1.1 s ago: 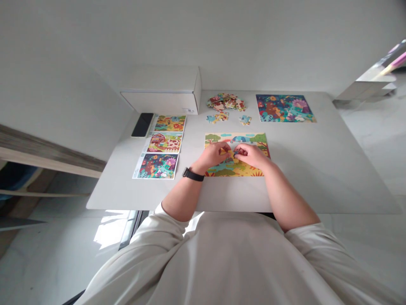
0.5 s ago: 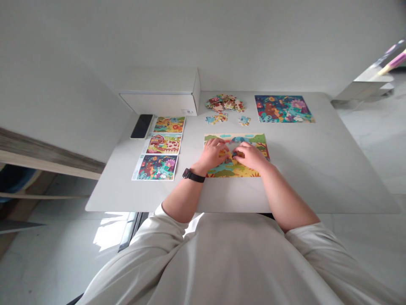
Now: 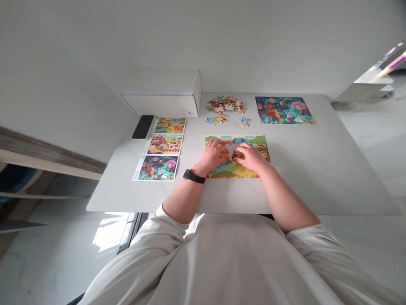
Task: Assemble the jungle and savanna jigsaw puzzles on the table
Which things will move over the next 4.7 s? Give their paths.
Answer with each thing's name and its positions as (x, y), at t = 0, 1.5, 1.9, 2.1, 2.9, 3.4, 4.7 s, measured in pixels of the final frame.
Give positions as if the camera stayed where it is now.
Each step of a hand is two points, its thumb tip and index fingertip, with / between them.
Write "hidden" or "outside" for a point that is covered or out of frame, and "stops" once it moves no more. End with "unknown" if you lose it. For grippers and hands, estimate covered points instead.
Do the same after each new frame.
yellow puzzle piece: (223, 119) (223, 119) (223, 119) (223, 119) (225, 119) (242, 131) (230, 143)
left hand: (227, 157)/(228, 154) (216, 143)/(220, 140) (213, 144)/(216, 141) (215, 145)/(217, 141) (217, 144)/(218, 137) (219, 143)/(220, 132) (229, 141)/(223, 140)
right hand: (235, 158)/(233, 155) (245, 148)/(241, 148) (249, 139)/(246, 137) (242, 130)/(239, 128) (226, 125)/(227, 117) (243, 129)/(246, 130) (233, 147)/(235, 143)

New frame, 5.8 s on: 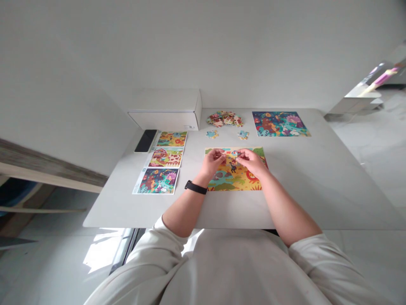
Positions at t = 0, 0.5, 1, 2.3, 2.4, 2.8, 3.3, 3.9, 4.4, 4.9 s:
left hand: (229, 154)/(224, 153) (228, 154)/(223, 153) (218, 150)/(217, 149) (222, 164)/(225, 161) (222, 164)/(225, 161) (228, 169)/(234, 165) (230, 170)/(234, 167) (229, 164)/(231, 165) (225, 162)/(229, 160) (226, 161)/(231, 156)
right hand: (236, 158)/(236, 154) (234, 164)/(230, 157) (237, 160)/(234, 156) (237, 163)/(231, 162) (237, 163)/(231, 163) (239, 164)/(231, 165) (239, 165)/(231, 166) (246, 140)/(245, 136) (244, 142)/(247, 134) (250, 141)/(253, 138)

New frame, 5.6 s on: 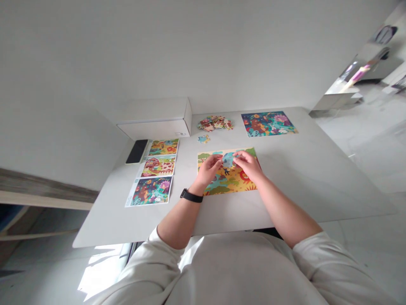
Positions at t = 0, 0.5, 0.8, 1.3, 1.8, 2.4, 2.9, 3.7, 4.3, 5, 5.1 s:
light blue puzzle piece: (228, 159) (227, 161) (225, 162) (254, 139) (242, 156) (242, 159) (243, 158) (243, 159) (243, 160) (240, 159) (240, 159)
left hand: (224, 160)/(223, 158) (223, 159)/(220, 161) (222, 157)/(220, 159) (217, 156)/(217, 154) (218, 158)/(218, 155) (221, 162)/(222, 158) (230, 165)/(233, 162) (241, 174)/(245, 166) (241, 174)/(245, 168) (219, 149)/(221, 143) (210, 145)/(210, 140)
right hand: (232, 158)/(233, 156) (230, 160)/(230, 158) (229, 164)/(230, 160) (258, 145)/(261, 142) (246, 158)/(248, 155) (247, 163)/(247, 159) (253, 160)/(249, 157) (248, 162)/(244, 158) (248, 162)/(244, 158) (247, 158)/(244, 154) (247, 157)/(244, 154)

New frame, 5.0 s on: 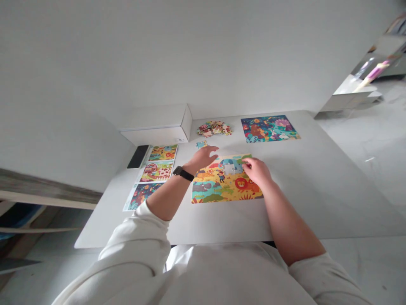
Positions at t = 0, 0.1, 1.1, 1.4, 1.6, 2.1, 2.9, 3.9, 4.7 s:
blue and yellow puzzle piece: (201, 144) (201, 144) (202, 143) (209, 145) (226, 160) (231, 161) (227, 163) (228, 165) (228, 166)
left hand: (216, 156)/(218, 149) (207, 151)/(208, 146) (200, 149)/(198, 142) (205, 147)/(204, 142) (219, 158)/(217, 153) (221, 162)/(221, 161) (222, 164)/(221, 161) (219, 173)/(224, 169) (220, 174)/(225, 172)
right hand: (244, 165)/(241, 161) (244, 165)/(241, 161) (245, 163)/(243, 155) (241, 164)/(240, 156) (235, 163)/(235, 157) (236, 161)/(240, 161) (232, 171)/(229, 161) (235, 174)/(230, 170) (235, 172)/(230, 170)

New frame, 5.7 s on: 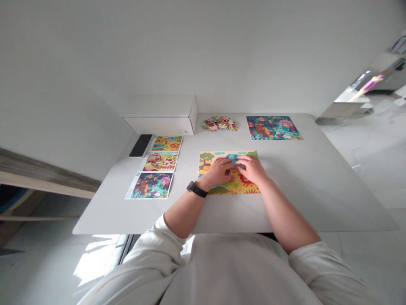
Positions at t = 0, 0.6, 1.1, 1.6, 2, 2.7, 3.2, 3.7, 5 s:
yellow savanna jigsaw puzzle: (229, 172) (228, 173) (232, 172) (272, 166) (277, 157) (278, 152) (285, 153) stops
pile of loose puzzle pieces: (219, 124) (219, 124) (219, 124) (219, 124) (219, 124) (219, 124) (219, 124) (220, 123) (221, 146)
left hand: (233, 177)/(236, 170) (206, 184)/(209, 168) (211, 189)/(215, 175) (256, 183)/(257, 170) (264, 173)/(265, 162) (265, 167)/(266, 156) (228, 158)/(230, 149) (214, 123)/(214, 118) (219, 149)/(219, 138)
right hand: (237, 167)/(233, 165) (246, 178)/(244, 171) (246, 185)/(245, 176) (288, 177)/(287, 171) (291, 168)/(292, 162) (291, 161)/(291, 155) (266, 159)/(262, 152) (227, 126)/(226, 120) (224, 149)/(223, 140)

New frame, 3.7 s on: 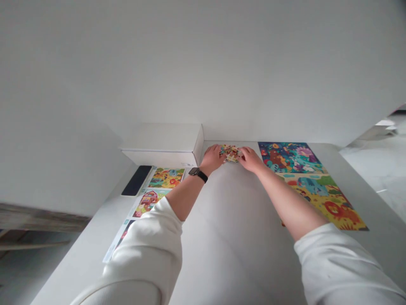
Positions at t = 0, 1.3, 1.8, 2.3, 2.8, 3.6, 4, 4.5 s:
pile of loose puzzle pieces: (230, 153) (231, 181) (232, 180) (235, 176) (226, 175) stops
left hand: (224, 155)/(223, 149) (229, 186)/(229, 173) (230, 192)/(231, 173) (228, 185)/(229, 172) (230, 214)/(233, 211) (226, 210)/(231, 207) (226, 209)/(231, 207) (225, 206)/(229, 203)
right hand: (238, 158)/(237, 150) (235, 186)/(234, 175) (239, 189)/(237, 173) (245, 182)/(243, 170) (248, 209)/(244, 205) (237, 188)/(234, 185) (243, 179)/(242, 170) (248, 180)/(248, 168)

